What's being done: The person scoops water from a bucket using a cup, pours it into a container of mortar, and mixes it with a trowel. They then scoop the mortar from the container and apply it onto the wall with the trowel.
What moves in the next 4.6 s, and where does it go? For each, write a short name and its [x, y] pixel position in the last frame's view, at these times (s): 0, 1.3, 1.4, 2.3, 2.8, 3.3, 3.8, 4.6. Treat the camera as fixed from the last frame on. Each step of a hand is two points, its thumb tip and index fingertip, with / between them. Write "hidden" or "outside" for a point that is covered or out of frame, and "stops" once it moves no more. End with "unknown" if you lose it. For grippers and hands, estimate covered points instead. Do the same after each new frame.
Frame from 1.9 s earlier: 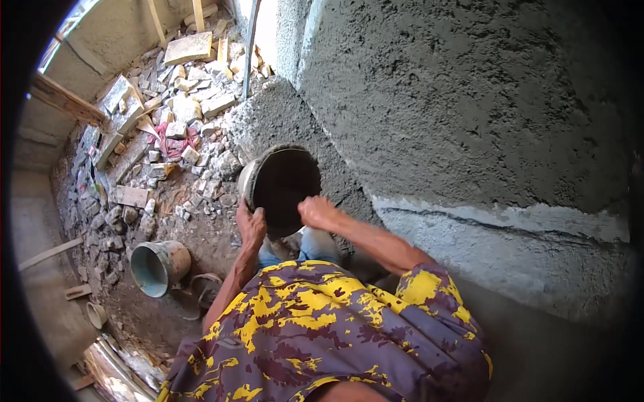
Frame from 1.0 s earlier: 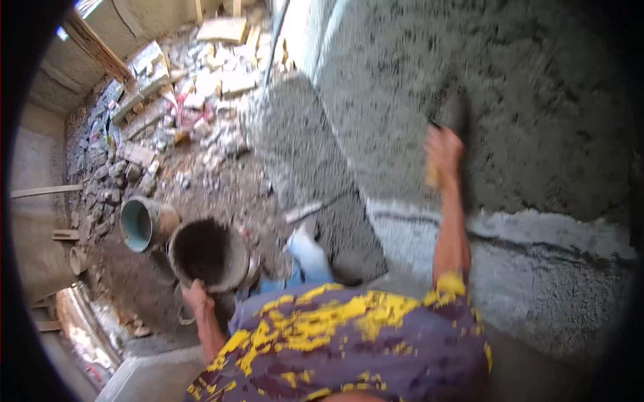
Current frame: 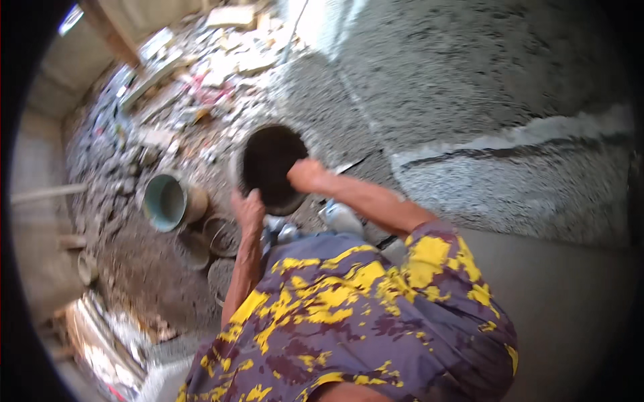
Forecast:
black mortar-caked bucket: [270, 169] [270, 199] [285, 182] [272, 154] [236, 199] [335, 148] [313, 148] [264, 210]
steel trowel with wooden handle: [292, 174] [488, 69] [483, 76] [294, 150] [492, 101] [374, 146] [329, 170] [504, 47]
left hand: [252, 191]/[244, 181] [270, 228]/[251, 220] [276, 209]/[256, 199] [251, 180]/[234, 165] [227, 231]/[209, 223] [312, 165]/[307, 153] [287, 170]/[281, 156] [263, 244]/[246, 236]
right hand: [299, 185]/[300, 181] [487, 83]/[486, 86] [483, 93]/[482, 96] [312, 166]/[314, 159] [486, 105]/[481, 106] [377, 158]/[378, 155] [338, 179]/[344, 174] [499, 58]/[495, 63]

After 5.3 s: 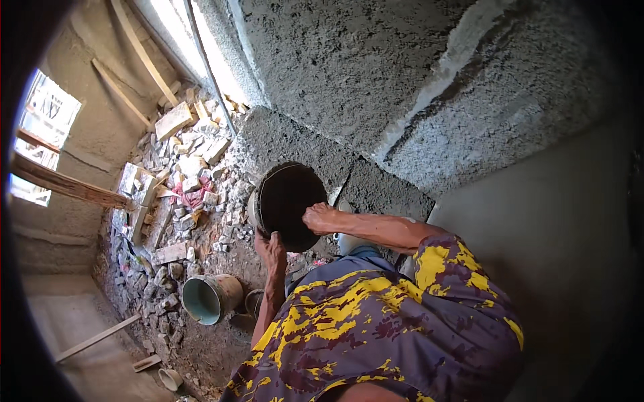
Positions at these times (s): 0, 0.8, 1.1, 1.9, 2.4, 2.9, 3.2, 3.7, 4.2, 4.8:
black mortar-caked bucket: [289, 207] [252, 260] [260, 297] [283, 178] [257, 221] [240, 280] [255, 272] [294, 185] [270, 219] [249, 304]
steel trowel with wooden handle: [306, 216] [250, 264] [265, 233] [301, 168] [274, 224] [243, 283] [376, 19] [320, 171] [290, 221] [322, 210]
left hand: [274, 231]/[266, 219] [258, 292]/[243, 286] [274, 320]/[260, 322] [279, 206]/[267, 201] [253, 255]/[240, 248] [253, 306]/[240, 307] [264, 299]/[246, 300] [283, 211]/[271, 199] [259, 253]/[246, 243] [266, 334]/[250, 333]
right hand: [312, 225]/[314, 223] [266, 263]/[271, 255] [268, 172]/[273, 181] [307, 174]/[309, 170] [290, 225]/[293, 219] [261, 249]/[264, 247] [378, 29]/[387, 43] [324, 180]/[325, 173] [301, 227]/[307, 221] [332, 200]/[326, 205]

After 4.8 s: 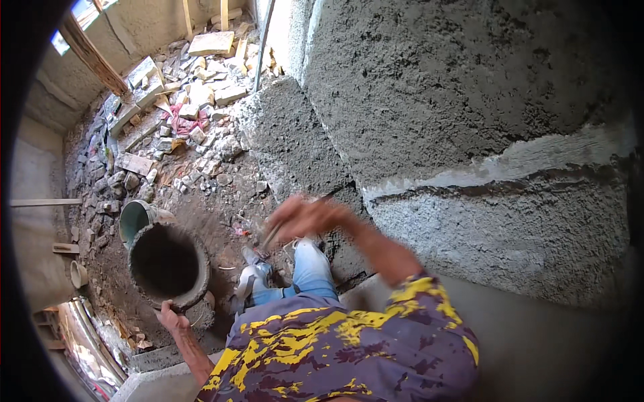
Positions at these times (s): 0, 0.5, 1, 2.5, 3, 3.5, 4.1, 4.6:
black mortar-caked bucket: [169, 266] [250, 216] [261, 232] [230, 212] [220, 215] [218, 216] [193, 234] [186, 228]
steel trowel with wooden handle: [268, 239] [382, 193] [282, 214] [254, 246] [266, 226] [236, 240] [212, 228] [186, 183]
left hand: [171, 303]/[159, 293] [228, 246]/[220, 236] [237, 244]/[236, 228] [201, 240]/[198, 216] [204, 240]/[199, 222] [202, 239]/[196, 222] [188, 263]/[176, 253] [188, 256]/[185, 256]
right hand: [281, 237]/[275, 235] [394, 213]/[399, 212] [284, 231]/[288, 219] [241, 240]/[247, 244] [267, 229]/[267, 224] [234, 255]/[239, 250] [227, 238]/[229, 232] [211, 170]/[208, 179]

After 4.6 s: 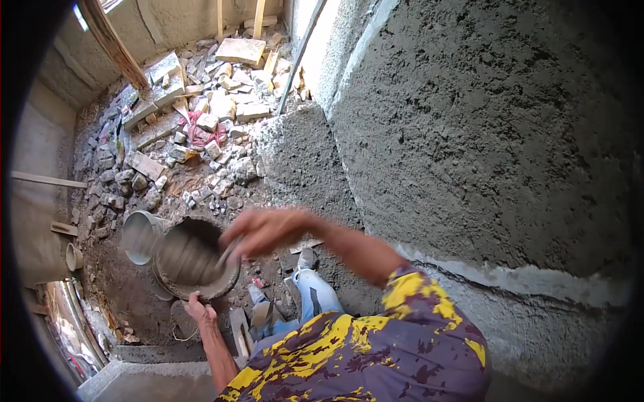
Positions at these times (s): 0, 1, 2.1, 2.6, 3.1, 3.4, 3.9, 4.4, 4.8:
black mortar-caked bucket: [196, 260] [235, 209] [181, 257] [283, 221] [232, 213] [188, 246] [202, 331] [233, 346] [137, 333]
steel trowel with wooden handle: [209, 261] [248, 231] [522, 214] [309, 232] [233, 244] [244, 274] [460, 227] [365, 225] [317, 223]
left hand: [196, 289]/[193, 286] [206, 235]/[200, 211] [180, 284]/[171, 273] [253, 244]/[254, 227] [198, 243]/[198, 231] [180, 267]/[173, 264] [205, 324]/[199, 326] [256, 355]/[251, 357] [151, 359]/[154, 358]
right hand: [237, 256]/[232, 256] [245, 240]/[256, 239] [504, 214]/[492, 215] [303, 241]/[310, 233] [236, 266]/[247, 250] [247, 283]/[251, 280] [443, 214]/[431, 215] [353, 275]/[355, 281] [324, 223]/[327, 229]

